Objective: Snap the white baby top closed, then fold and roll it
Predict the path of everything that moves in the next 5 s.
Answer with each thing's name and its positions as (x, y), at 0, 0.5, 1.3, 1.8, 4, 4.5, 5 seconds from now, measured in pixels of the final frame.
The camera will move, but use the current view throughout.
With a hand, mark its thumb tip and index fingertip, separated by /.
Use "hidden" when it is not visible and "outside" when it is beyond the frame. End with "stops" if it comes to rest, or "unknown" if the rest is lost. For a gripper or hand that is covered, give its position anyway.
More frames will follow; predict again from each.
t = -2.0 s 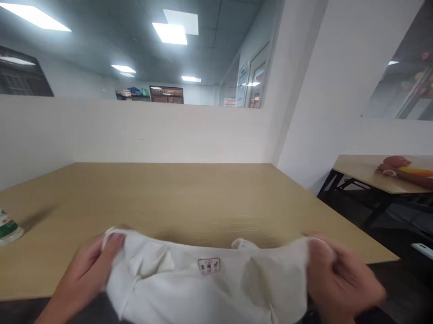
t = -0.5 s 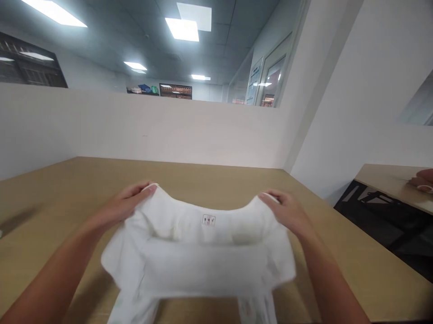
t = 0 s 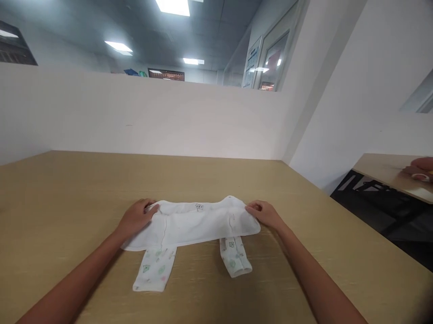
white printed baby top: (195, 226) (197, 226) (208, 227) (206, 229) (198, 223) (194, 224) (197, 227)
left hand: (156, 205)/(156, 206) (190, 195)/(190, 193) (212, 197)/(214, 187) (179, 241)/(158, 242) unknown
right hand: (248, 207)/(251, 210) (230, 213)/(231, 214) (214, 267)/(216, 270) (234, 253)/(259, 241) (247, 211)/(243, 207) (239, 211)/(241, 209) (301, 223)/(284, 222)

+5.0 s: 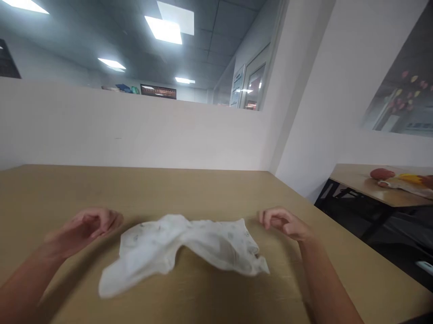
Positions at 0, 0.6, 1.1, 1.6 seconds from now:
white printed baby top: (186, 238) (185, 253) stops
left hand: (94, 211)/(100, 229) (163, 264)/(156, 260) (162, 238)/(156, 245) (158, 259)/(155, 263)
right hand: (281, 227)/(268, 228) (221, 265)/(229, 254) (227, 266)/(231, 260) (239, 293)/(237, 268)

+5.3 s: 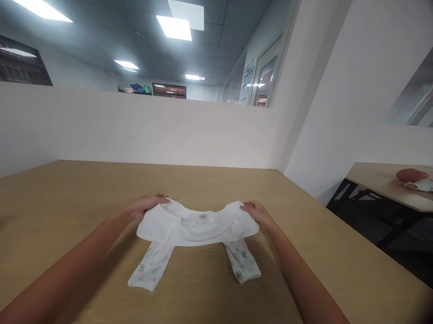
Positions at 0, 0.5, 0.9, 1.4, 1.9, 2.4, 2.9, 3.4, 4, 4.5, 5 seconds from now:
white printed baby top: (199, 229) (206, 228) (197, 233) (195, 231) (202, 233) (202, 230) (199, 229) (196, 227) (197, 231) (197, 251) (201, 243)
left hand: (175, 199)/(172, 198) (195, 204)/(196, 207) (174, 242)/(166, 232) (139, 225)/(145, 224) (169, 238)/(168, 226) (189, 235)/(189, 215) (197, 254)/(189, 247) (182, 215)/(181, 223) (180, 212)/(187, 213) (183, 221)/(189, 212) (172, 211)/(173, 204)
right hand: (241, 206)/(243, 207) (240, 206)/(240, 200) (207, 220)/(205, 211) (198, 240)/(193, 235) (239, 237)/(251, 240) (267, 215)/(263, 215) (214, 249)/(214, 244) (198, 255)/(200, 259) (203, 251)/(198, 251) (189, 321)/(187, 323) (235, 212)/(235, 205)

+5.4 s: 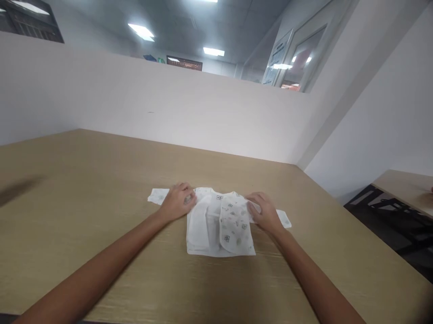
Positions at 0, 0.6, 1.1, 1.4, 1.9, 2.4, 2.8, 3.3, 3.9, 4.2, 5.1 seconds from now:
left hand: (196, 196)/(193, 198) (203, 220)/(201, 212) (200, 208)/(208, 198) (219, 205)/(222, 196) (207, 230)/(204, 220) (192, 265)/(192, 272) (176, 197)/(175, 187) (214, 198)/(211, 203) (225, 200)/(224, 202) (229, 201)/(226, 201) (231, 202)/(227, 190)
right hand: (250, 202)/(247, 201) (223, 245)/(229, 242) (229, 245)/(230, 245) (229, 244)/(230, 245) (235, 230)/(233, 231) (246, 208)/(246, 198) (252, 210)/(254, 200) (238, 199)/(235, 196) (231, 200)/(229, 202) stops

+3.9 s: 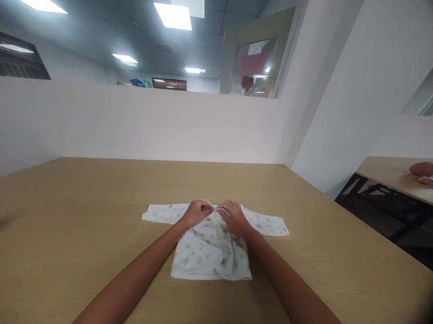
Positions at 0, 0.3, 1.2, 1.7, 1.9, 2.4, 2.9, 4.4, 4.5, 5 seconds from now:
left hand: (213, 210)/(213, 212) (216, 210)/(215, 211) (217, 212)/(214, 200) (218, 211)/(215, 199) (216, 211)/(217, 205) (210, 215)/(208, 218) (213, 224)/(213, 225) (218, 217)/(212, 219) (217, 216)/(214, 215) (216, 217)/(216, 208)
right hand: (218, 209)/(217, 212) (217, 209)/(213, 209) (218, 211)/(216, 210) (217, 211)/(218, 213) (218, 211)/(220, 216) (218, 217)/(222, 219) (222, 222)/(222, 225) (219, 215)/(220, 218) stops

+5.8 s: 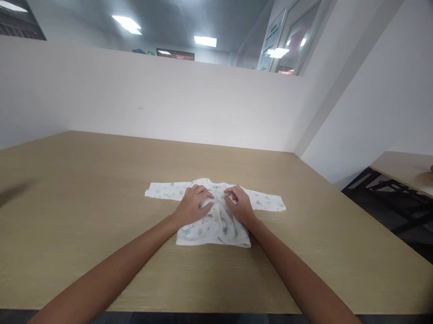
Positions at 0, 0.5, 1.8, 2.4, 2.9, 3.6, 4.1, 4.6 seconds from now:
left hand: (212, 203)/(213, 198) (216, 211)/(215, 211) (209, 211)/(210, 212) (213, 202)/(212, 205) (216, 203)/(214, 208) (217, 203)/(215, 209) (217, 203)/(214, 206) (216, 202)/(214, 203)
right hand: (228, 196)/(225, 195) (222, 210)/(221, 212) (219, 225)/(225, 222) (217, 207)/(217, 209) stops

